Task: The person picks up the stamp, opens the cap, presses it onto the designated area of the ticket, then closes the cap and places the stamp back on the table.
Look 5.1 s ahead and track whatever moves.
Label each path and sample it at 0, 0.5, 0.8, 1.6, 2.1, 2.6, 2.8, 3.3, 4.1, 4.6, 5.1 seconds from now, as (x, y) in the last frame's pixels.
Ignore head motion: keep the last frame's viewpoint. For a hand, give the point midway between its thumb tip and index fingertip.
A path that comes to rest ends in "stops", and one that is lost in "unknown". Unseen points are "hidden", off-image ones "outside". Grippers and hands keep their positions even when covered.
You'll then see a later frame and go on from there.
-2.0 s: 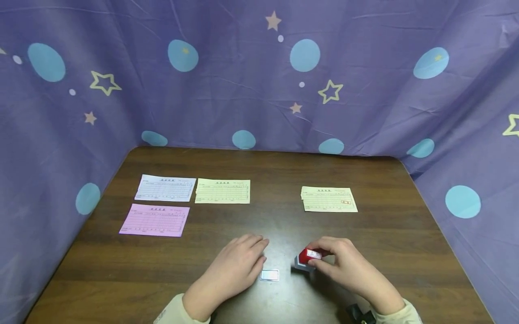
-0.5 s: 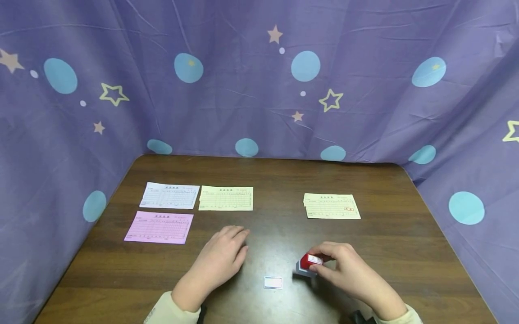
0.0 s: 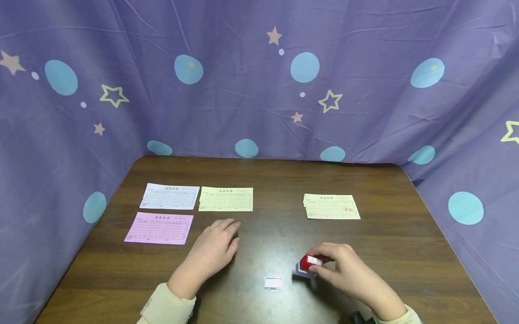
red and grey stamp: (307, 266) (308, 266) (308, 266) (309, 266) (309, 266) (310, 265) (309, 263) (309, 262) (307, 259) (309, 256) (305, 255)
yellow ticket: (226, 199) (226, 199) (226, 199) (227, 199) (226, 200) (230, 206) (234, 209) (243, 218) (252, 229) (252, 229) (263, 236)
left hand: (232, 232) (219, 220) (215, 217) (210, 216) (209, 221) (214, 230) (218, 235) (227, 245) (235, 260) (231, 256) (241, 260)
right hand: (302, 266) (302, 266) (303, 266) (304, 265) (304, 265) (303, 265) (303, 263) (305, 260) (303, 258) (302, 255) (300, 254)

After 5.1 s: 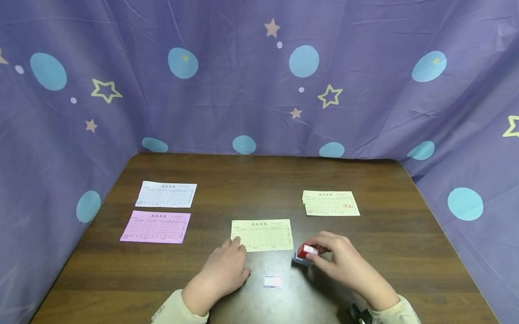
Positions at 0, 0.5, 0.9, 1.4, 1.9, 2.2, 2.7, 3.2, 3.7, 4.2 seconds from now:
red and grey stamp: (305, 254) (302, 251) (299, 247) (296, 246) stops
yellow ticket: (262, 235) (267, 238) (273, 244) stops
left hand: (240, 259) (244, 264) (249, 268) (249, 271) (250, 271) (249, 270) (252, 271) stops
right hand: (300, 253) (297, 249) (294, 246) (290, 246) stops

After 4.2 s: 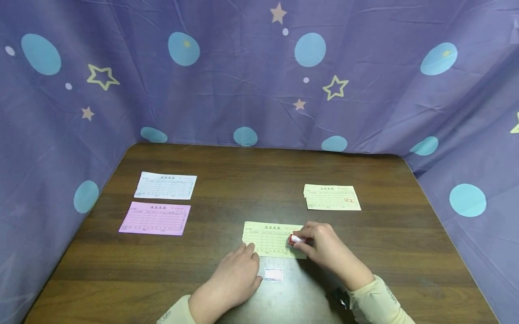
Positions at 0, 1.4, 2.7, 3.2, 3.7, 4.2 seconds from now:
red and grey stamp: (295, 241) (305, 228) (306, 237) (307, 239) stops
right hand: (287, 240) (300, 229) (301, 236) stops

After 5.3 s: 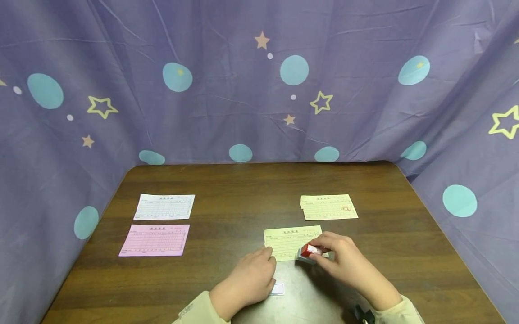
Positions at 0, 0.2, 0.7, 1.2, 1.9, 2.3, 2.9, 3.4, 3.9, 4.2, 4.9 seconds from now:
red and grey stamp: (309, 254) (308, 259) (310, 271) (313, 278) (319, 280) (318, 279) (319, 279) (319, 279) (316, 277) (314, 276) (311, 274)
yellow ticket: (294, 243) (298, 243) (305, 243) (313, 241) (325, 239) (329, 239) (336, 239) stops
left hand: (267, 273) (269, 272) (274, 271) (279, 268) (292, 266) (294, 264) (301, 262) (299, 253) (282, 251) (268, 254) (242, 252)
right hand: (303, 253) (302, 257) (303, 270) (305, 277) (311, 279) (311, 277) (312, 278) (311, 278) (310, 276) (308, 274) (305, 273)

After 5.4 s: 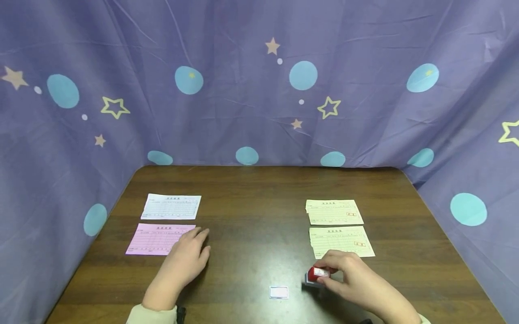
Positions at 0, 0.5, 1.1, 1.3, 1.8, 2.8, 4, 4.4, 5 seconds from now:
pink ticket: (161, 239) (161, 239) (161, 239) (161, 239) (164, 238) (200, 243) (223, 247) (237, 249) (248, 252)
left hand: (201, 239) (157, 237) (145, 246) unknown
right hand: (309, 275) (310, 276) (311, 276) (311, 276) (311, 276) (310, 276) (309, 275) (306, 274) (300, 270)

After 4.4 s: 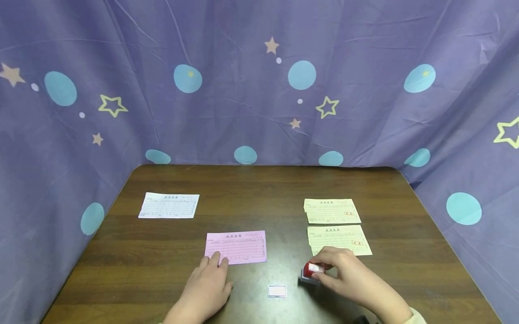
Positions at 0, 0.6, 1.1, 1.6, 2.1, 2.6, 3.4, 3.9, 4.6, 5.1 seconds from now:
red and grey stamp: (311, 274) (306, 270) (299, 266) (295, 261) (291, 257) stops
pink ticket: (235, 248) (247, 251) (256, 253) (259, 253) (266, 256) stops
left hand: (223, 272) (234, 276) (243, 280) (244, 283) (250, 286) (251, 287) unknown
right hand: (304, 272) (298, 268) (292, 263) (288, 258) (282, 255) stops

